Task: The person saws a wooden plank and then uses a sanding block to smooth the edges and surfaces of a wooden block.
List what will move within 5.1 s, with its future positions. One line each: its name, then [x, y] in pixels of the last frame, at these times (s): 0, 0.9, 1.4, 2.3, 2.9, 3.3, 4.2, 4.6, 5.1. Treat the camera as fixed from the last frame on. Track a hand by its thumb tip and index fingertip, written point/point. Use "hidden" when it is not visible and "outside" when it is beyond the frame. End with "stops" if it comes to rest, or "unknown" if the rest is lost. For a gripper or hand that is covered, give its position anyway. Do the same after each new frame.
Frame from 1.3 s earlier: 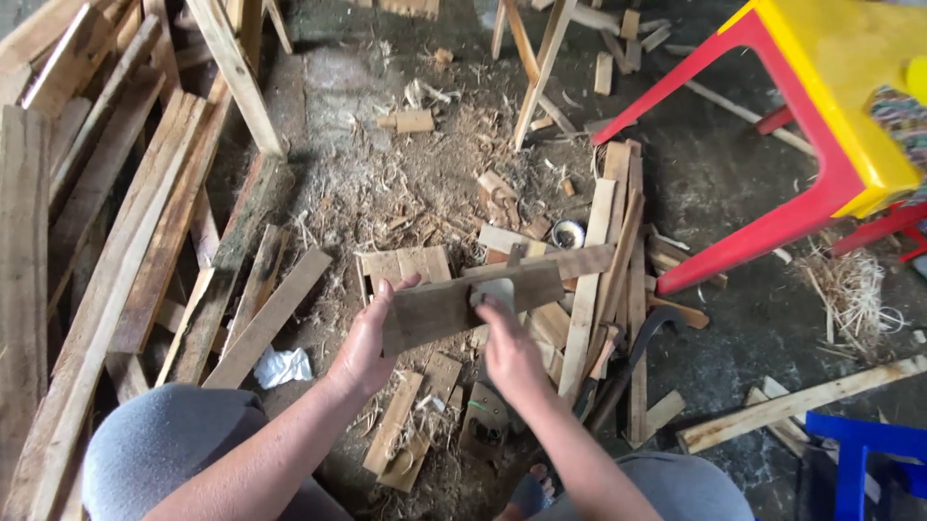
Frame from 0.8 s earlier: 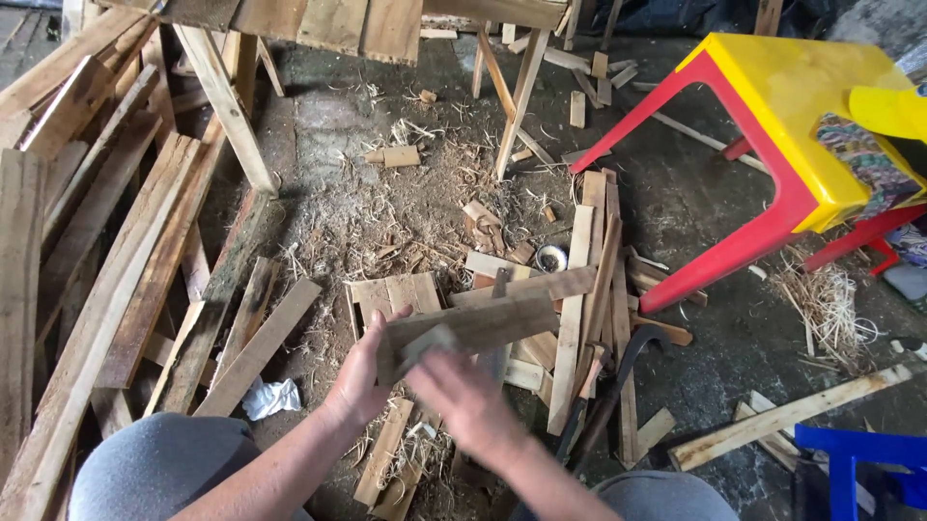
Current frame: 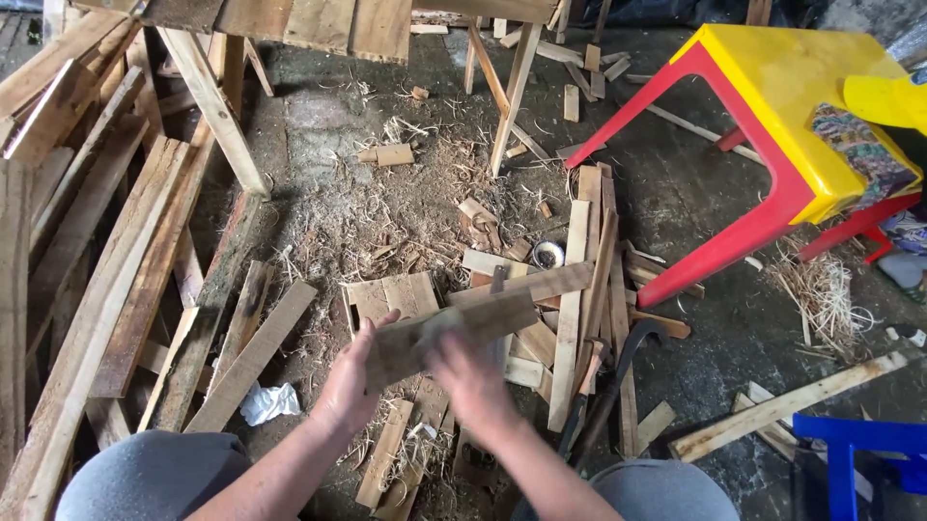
short brown wooden board: [452, 334] [415, 333] [413, 341] [403, 342] [406, 337] [405, 341] stops
small grey sanding pad: [440, 329] [599, 313] [570, 317] [563, 326] [559, 324] [557, 324] [548, 324] [540, 324] [538, 330]
left hand: [365, 321]/[400, 311] [358, 318]/[381, 314] [375, 319]/[388, 310] [396, 330]/[386, 308] [380, 309]/[402, 311] [379, 313]/[404, 312] [389, 315]/[405, 321] stops
right hand: [442, 361]/[428, 344] [608, 340]/[597, 304] [590, 350]/[577, 313] [579, 348]/[567, 314] [576, 342]/[559, 312] [574, 344]/[557, 311] [567, 346]/[548, 312] [559, 344]/[538, 314] [558, 350]/[538, 320]

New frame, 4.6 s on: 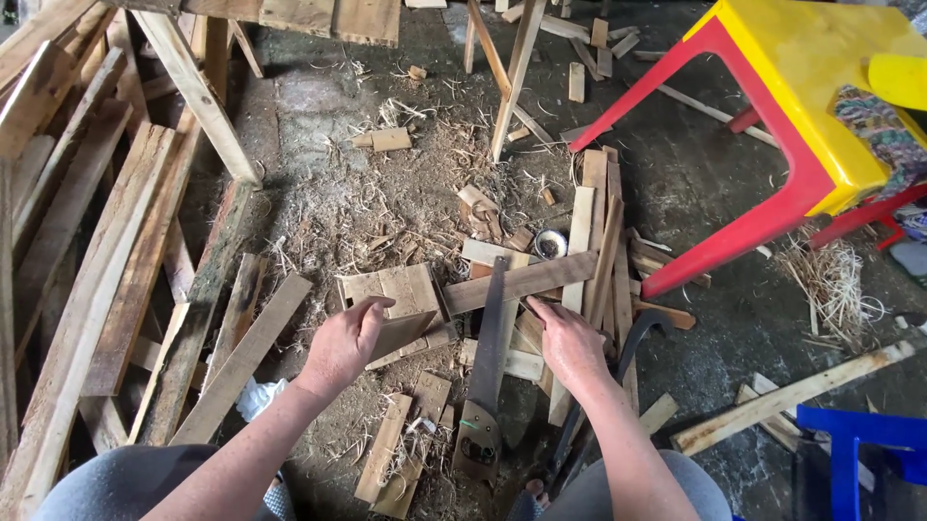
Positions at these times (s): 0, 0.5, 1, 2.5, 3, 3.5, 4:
small grey sanding pad: [533, 308] [531, 315] [529, 315] [401, 316] [406, 319] [391, 318] [384, 321]
left hand: [381, 305]/[399, 306] [377, 305]/[396, 303] [377, 302]/[395, 301] [367, 300]/[375, 281] [364, 297]/[373, 280] stops
right hand: [552, 329]/[531, 298] [551, 334]/[531, 305] [550, 332]/[528, 303] [397, 352]/[388, 307] [406, 358]/[398, 308] [393, 358]/[384, 309] [387, 365]/[374, 321]

